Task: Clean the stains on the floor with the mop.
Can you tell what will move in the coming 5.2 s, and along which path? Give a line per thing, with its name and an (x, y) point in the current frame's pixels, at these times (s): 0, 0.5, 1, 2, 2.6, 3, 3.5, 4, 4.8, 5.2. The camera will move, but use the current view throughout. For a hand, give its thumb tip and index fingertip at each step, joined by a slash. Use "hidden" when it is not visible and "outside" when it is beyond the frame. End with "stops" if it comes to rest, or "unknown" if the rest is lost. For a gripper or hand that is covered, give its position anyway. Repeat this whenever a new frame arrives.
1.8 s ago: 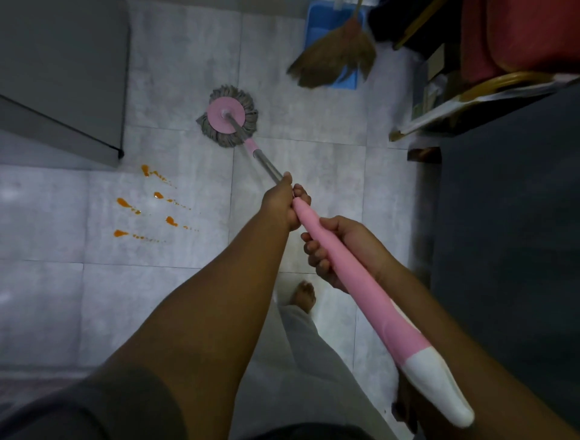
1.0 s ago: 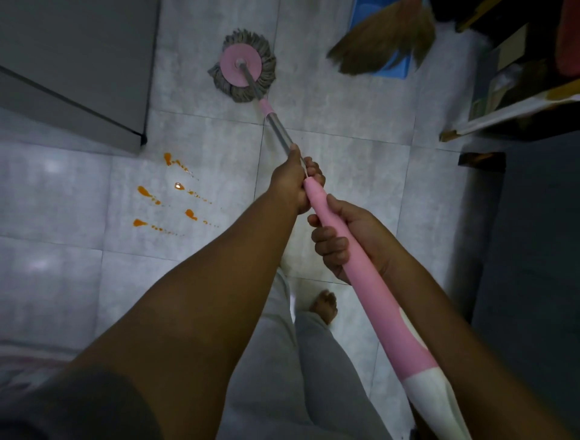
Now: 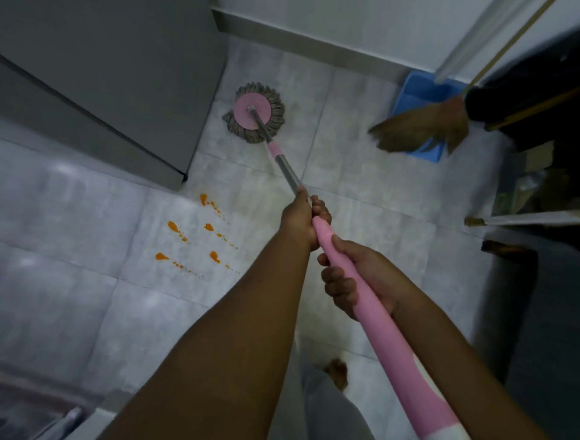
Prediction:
pink-handled spin mop: (324, 233) (343, 226) (392, 316) (325, 193) (402, 348) (356, 218) (352, 187) (432, 377) (379, 209) (383, 246)
left hand: (308, 186)/(318, 201) (325, 179)/(334, 195) (365, 252)/(379, 274) (315, 151)/(321, 166) (377, 277)/(389, 301) (345, 175)/(352, 190) (343, 145)/(347, 161) (408, 300)/(421, 328) (372, 166)/(377, 181) (379, 198)/(383, 217)
right hand: (328, 241)/(320, 262) (351, 234)/(340, 255) (405, 339)/(394, 361) (327, 193)/(321, 214) (420, 377)/(406, 399) (363, 223)/(352, 242) (358, 186)/(352, 205) (461, 411)/(437, 429) (386, 211)/(375, 228) (390, 253)/(379, 274)

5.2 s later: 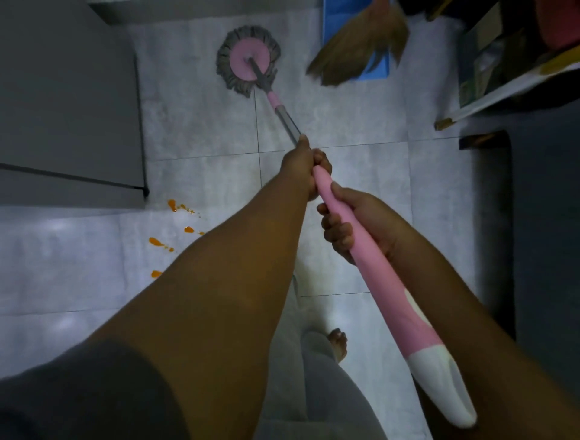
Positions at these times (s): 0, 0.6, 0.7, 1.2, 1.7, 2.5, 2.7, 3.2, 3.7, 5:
pink-handled spin mop: (324, 183) (403, 351) (398, 334) (342, 180) (343, 203) (288, 337) (238, 303) (230, 241) (366, 373) (282, 320)
left hand: (312, 136)/(320, 153) (380, 276)/(393, 304) (377, 262)/(389, 289) (333, 134)/(339, 150) (335, 152)/(341, 169) (269, 271)/(281, 292) (219, 245)/(230, 264) (208, 196)/(218, 212) (326, 300)/(340, 328) (252, 262)/(263, 284)
right hand: (326, 187)/(320, 213) (418, 383)/(404, 409) (409, 361)/(395, 386) (344, 184)/(332, 207) (344, 209)/(335, 233) (284, 363)/(285, 396) (226, 324)/(229, 353) (218, 256)/(215, 283) (383, 421)/(376, 435) (278, 348)/(281, 373)

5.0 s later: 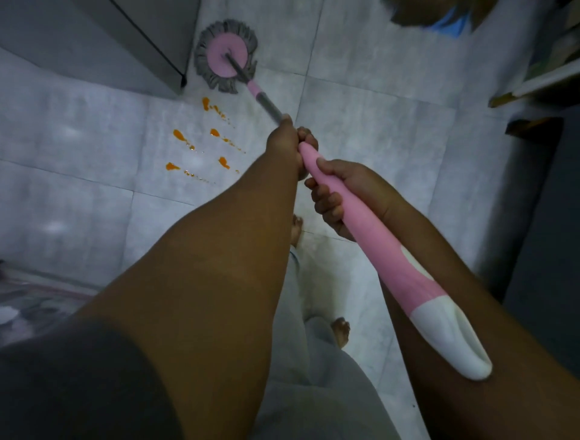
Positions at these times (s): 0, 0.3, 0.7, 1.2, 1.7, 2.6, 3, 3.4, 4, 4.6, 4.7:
pink-handled spin mop: (314, 161) (400, 288) (439, 316) (404, 159) (430, 254) (443, 244) (446, 230) (474, 365) (502, 324) (491, 292) (480, 311)
left hand: (294, 115)/(301, 132) (379, 223)/(385, 247) (413, 245)/(422, 271) (392, 113)/(398, 129) (419, 195)/(423, 216) (438, 190)/(441, 211) (444, 178)/(445, 197) (465, 292)/(468, 319) (497, 261)/(498, 286) (490, 234)/(492, 256) (477, 248)/(479, 269)
right hand: (312, 165)/(309, 184) (413, 314)/(404, 333) (465, 352)/(438, 359) (413, 162)/(402, 180) (447, 270)/(432, 289) (457, 259)/(439, 271) (463, 242)/(442, 255) (504, 406)/(471, 406) (530, 351)/(495, 348) (508, 310)/(485, 319) (495, 332)/(470, 341)

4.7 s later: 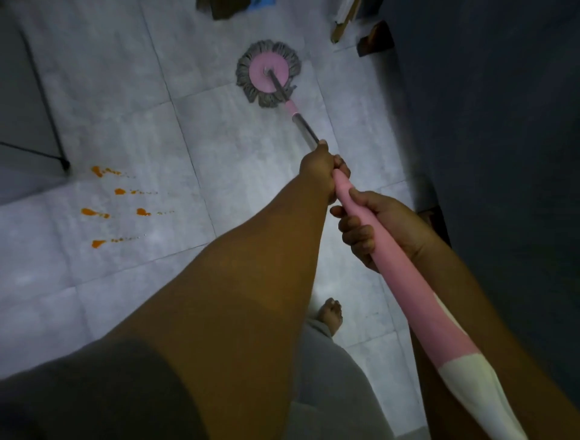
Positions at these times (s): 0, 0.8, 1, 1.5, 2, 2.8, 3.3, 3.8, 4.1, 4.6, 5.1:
pink-handled spin mop: (345, 189) (174, 278) (128, 265) (211, 291) (266, 331) (141, 256) (257, 334) (254, 378) (155, 331) (131, 307) (273, 386)
left hand: (330, 145)/(336, 159) (154, 234)/(162, 249) (108, 226)/(114, 241) (184, 246)/(194, 265) (233, 279)/(245, 298) (119, 220)/(127, 234) (225, 281)/(237, 302) (219, 320)/(232, 339) (130, 288)/(139, 303) (106, 267)/(114, 282) (235, 325)/(247, 348)
right hand: (344, 194)/(332, 214) (153, 301)/(162, 323) (104, 284)/(112, 305) (201, 313)/(208, 333) (261, 364)/(268, 384) (123, 273)/(132, 292) (251, 364)/(259, 387) (248, 421)/outside (136, 363)/(148, 383) (106, 332)/(119, 350) (267, 431)/outside

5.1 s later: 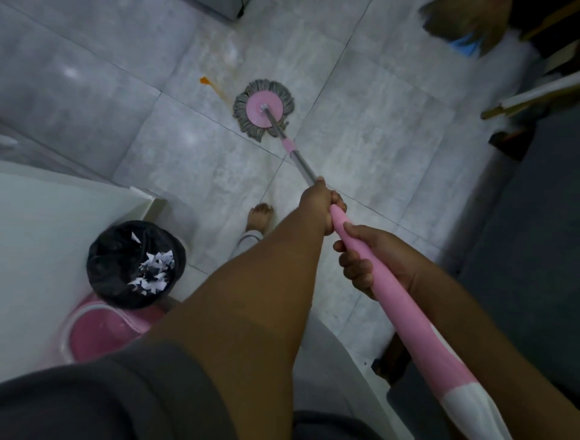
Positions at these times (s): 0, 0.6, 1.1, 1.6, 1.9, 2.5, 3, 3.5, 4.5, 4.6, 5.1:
pink-handled spin mop: (341, 222) (264, 160) (228, 78) (290, 171) (350, 220) (325, 96) (362, 136) (394, 211) (203, 38) (211, 45) (328, 129)
left hand: (328, 179)/(332, 195) (252, 127)/(258, 138) (217, 52)/(221, 61) (279, 134)/(284, 148) (337, 179)/(343, 194) (315, 72)/(321, 83) (344, 106)/(353, 117) (361, 172)/(373, 185) (187, 19)/(196, 26) (194, 25)/(204, 32) (311, 101)/(320, 112)
right hand: (339, 228)/(336, 249) (255, 161)/(255, 178) (216, 67)/(220, 82) (285, 171)/(282, 190) (350, 223)/(341, 243) (321, 84)/(314, 101) (364, 130)/(361, 146) (401, 218)/(408, 240) (190, 23)/(194, 37) (197, 31)/(201, 46) (325, 120)/(324, 143)

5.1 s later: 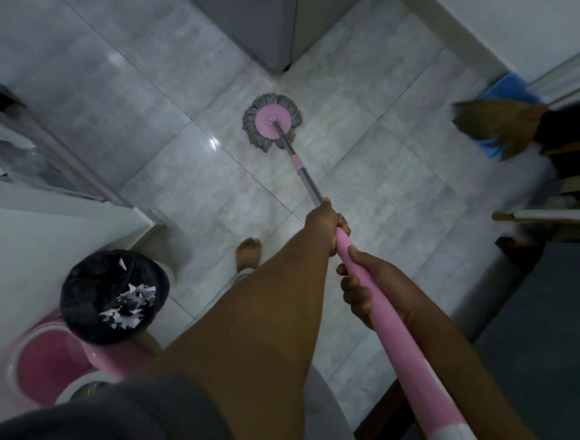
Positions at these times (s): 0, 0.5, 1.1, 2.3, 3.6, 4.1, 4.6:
pink-handled spin mop: (344, 245) (300, 189) (218, 66) (225, 122) (297, 104) outside outside
left hand: (333, 200)/(340, 216) (295, 151)/(300, 166) (214, 44)/(217, 52) (212, 98)/(219, 106) (283, 86)/(289, 94) outside outside
right hand: (344, 250)/(338, 273) (291, 189)/(287, 209) (203, 53)/(204, 68) (212, 114)/(213, 134) (288, 81)/(285, 106) outside outside

